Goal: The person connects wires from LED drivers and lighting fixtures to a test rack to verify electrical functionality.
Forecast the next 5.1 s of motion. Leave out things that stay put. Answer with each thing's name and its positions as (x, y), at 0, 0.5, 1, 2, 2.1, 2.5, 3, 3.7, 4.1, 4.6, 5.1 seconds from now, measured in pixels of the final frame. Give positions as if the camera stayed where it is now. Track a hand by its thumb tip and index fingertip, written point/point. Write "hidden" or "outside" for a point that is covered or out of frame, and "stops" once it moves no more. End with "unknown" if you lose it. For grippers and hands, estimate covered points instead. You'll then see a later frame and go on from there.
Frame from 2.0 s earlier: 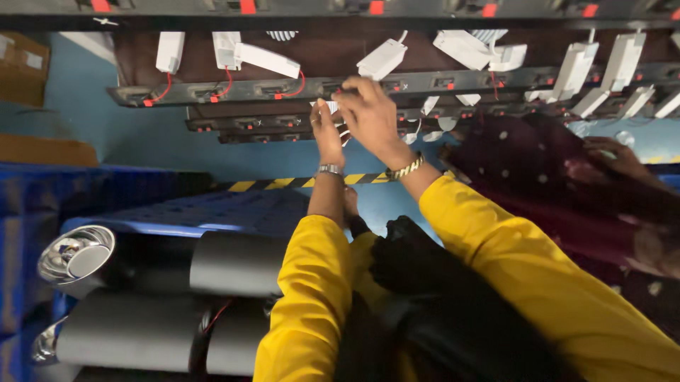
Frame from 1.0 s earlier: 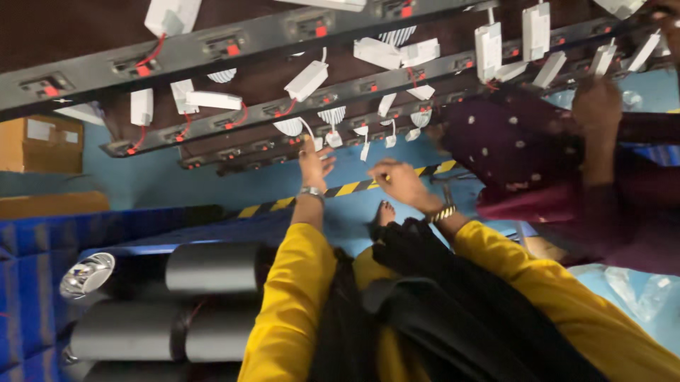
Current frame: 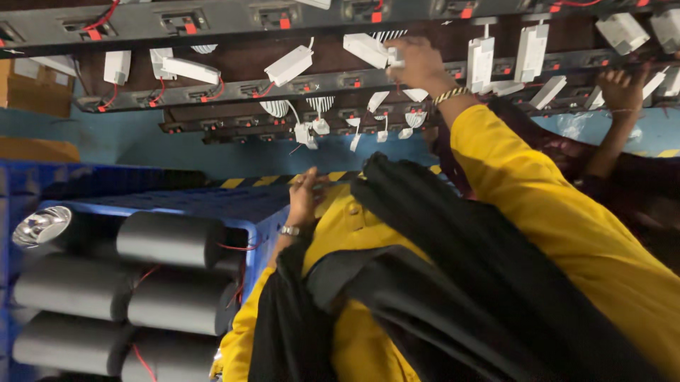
white LED driver with red wires: (365, 49) (365, 49) (365, 49) (365, 49) (365, 49) (365, 49) (343, 69) (345, 76) (346, 78) (336, 72) (342, 77)
white LED driver with red wires: (396, 56) (430, 47) (416, 60) (398, 76) stops
left hand: (313, 172)/(317, 174) (317, 153)/(321, 156) (326, 164)/(329, 162) (337, 182)/(341, 176) (340, 188)/(344, 183) (313, 207)/(319, 205) (308, 197)/(313, 193) (302, 150)/(267, 124) (298, 147)/(266, 120) (302, 146)/(268, 115) (301, 147)/(273, 119)
right hand: (392, 74)/(389, 45) (449, 34)/(448, 37) (410, 84)/(423, 45) (368, 92)/(360, 88) (351, 119)/(341, 121) (355, 114)/(353, 111) (354, 119)/(343, 119) (340, 113)/(340, 107) (342, 111)/(341, 109) (335, 102)/(333, 99) (340, 109)/(337, 106)

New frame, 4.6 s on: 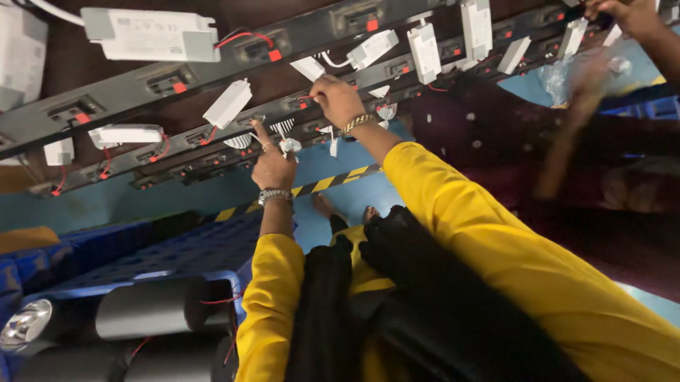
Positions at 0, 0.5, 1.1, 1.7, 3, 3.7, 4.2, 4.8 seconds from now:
white LED driver with red wires: (309, 69) (318, 72) (327, 73) (289, 79) (310, 69) (315, 67) (313, 65) (310, 66)
left hand: (291, 149)/(250, 122) (290, 150)/(256, 127) (287, 156)/(262, 128) (294, 158)/(269, 130) (273, 125)/(282, 119) (266, 133)/(281, 126) (275, 121)/(279, 118) (278, 116)/(284, 120)
right hand: (317, 96)/(315, 94) (323, 103)/(320, 100) (324, 104)/(319, 102) (252, 128)/(251, 123) (253, 131)/(265, 129) (270, 120)/(273, 119) (262, 123)/(273, 122) (253, 129)/(264, 128)

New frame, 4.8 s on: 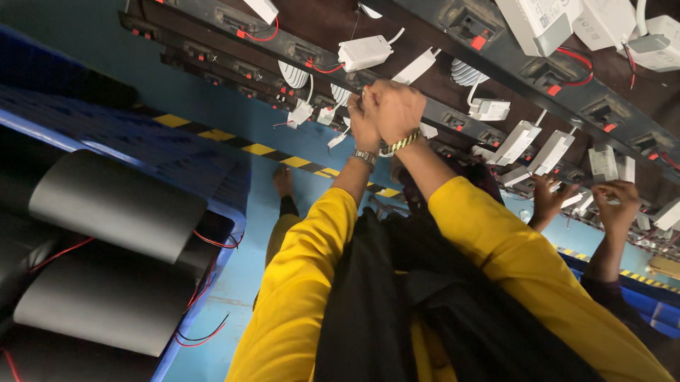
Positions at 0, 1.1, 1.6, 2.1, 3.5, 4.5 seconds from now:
white LED driver with red wires: (415, 67) (408, 68) (415, 72) (416, 72) (508, 48) (508, 48)
white LED driver with red wires: (489, 109) (489, 109) (489, 109) (489, 109) (489, 109) (462, 86)
left hand: (370, 90)/(362, 94) (368, 91)/(361, 91) (370, 92)/(358, 93) (368, 94)/(366, 91) (401, 133)/(409, 124) (388, 102)/(362, 89)
right hand: (364, 91)/(374, 98) (361, 91)/(368, 95) (366, 93)/(373, 100) (366, 92)/(373, 97) (473, 139)/(471, 131) (455, 101)/(463, 79)

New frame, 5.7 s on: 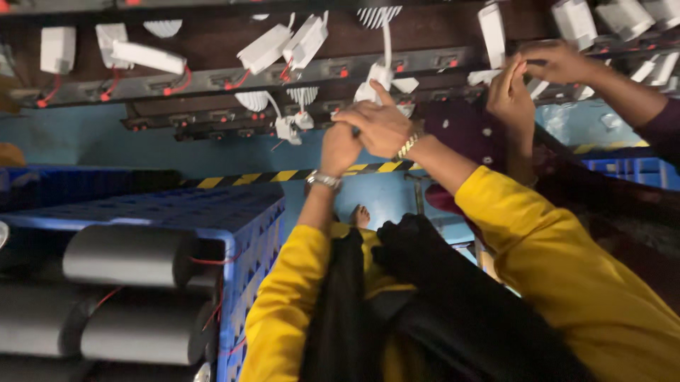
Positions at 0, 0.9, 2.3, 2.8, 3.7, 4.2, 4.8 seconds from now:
white LED driver with red wires: (374, 84) (388, 81) (407, 81) (409, 78) (403, 87) stops
left hand: (361, 135)/(356, 130) (348, 121)/(351, 121) (351, 96)/(351, 97) (349, 94)/(354, 96) (341, 93)/(354, 97) (349, 98)/(357, 98) (351, 100)/(358, 104)
right hand: (364, 133)/(338, 117) (365, 122)/(364, 119) (354, 97)/(366, 108) (356, 94)/(364, 102) (351, 96)/(358, 105) stops

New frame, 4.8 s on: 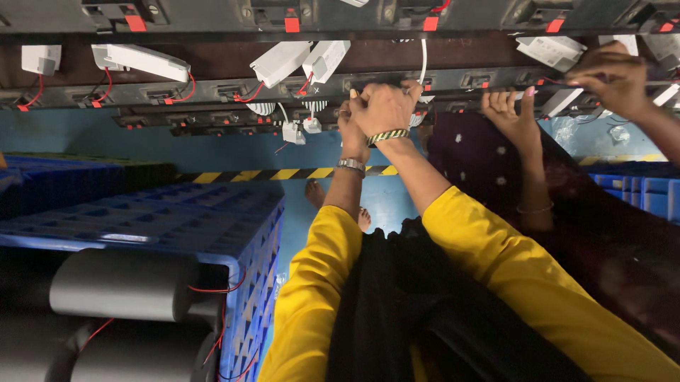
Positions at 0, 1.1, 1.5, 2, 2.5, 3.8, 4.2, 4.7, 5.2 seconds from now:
white LED driver with red wires: (412, 90) (387, 97) (381, 101) (393, 103) (393, 58) hidden hidden (417, 50) hidden
left hand: (355, 98)/(363, 103) (331, 121)/(351, 109) (366, 122)/(358, 108) (378, 125)/(368, 115) (381, 53)/(357, 61) (376, 303)/(372, 292) (391, 312)/(386, 305) (322, 172)/(310, 163) (275, 101)/(260, 92)
right hand: (352, 94)/(365, 106) (341, 118)/(342, 113) (409, 158)/(405, 147) (421, 171)/(415, 163) (431, 212)/(425, 205) (480, 274)/(476, 267) (454, 239)/(451, 235) (333, 163)/(325, 137) (309, 132)/(301, 103)

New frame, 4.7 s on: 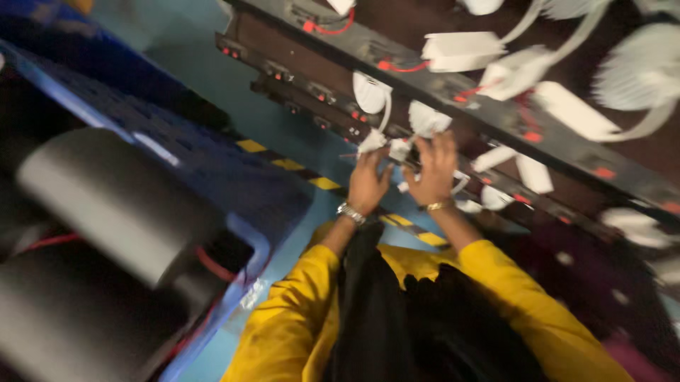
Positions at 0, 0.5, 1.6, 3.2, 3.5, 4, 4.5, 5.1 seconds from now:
small white LED driver with white cable: (372, 142) (372, 142) (372, 142) (372, 142) (372, 142) (400, 122) (409, 138) (397, 135)
left hand: (392, 166)/(386, 151) (394, 78)/(390, 60) (309, 79)/(325, 64) (303, 67)/(280, 62) (353, 102)/(325, 84) (397, 141)/(390, 113) (419, 163)/(412, 128) (408, 155)/(400, 126)
right hand: (404, 168)/(417, 138) (397, 129)/(417, 94) (434, 104)/(473, 73) (436, 121)/(462, 100) (442, 118)/(472, 95) (460, 130)/(483, 108) (456, 134)/(474, 114) (443, 129)/(475, 107)

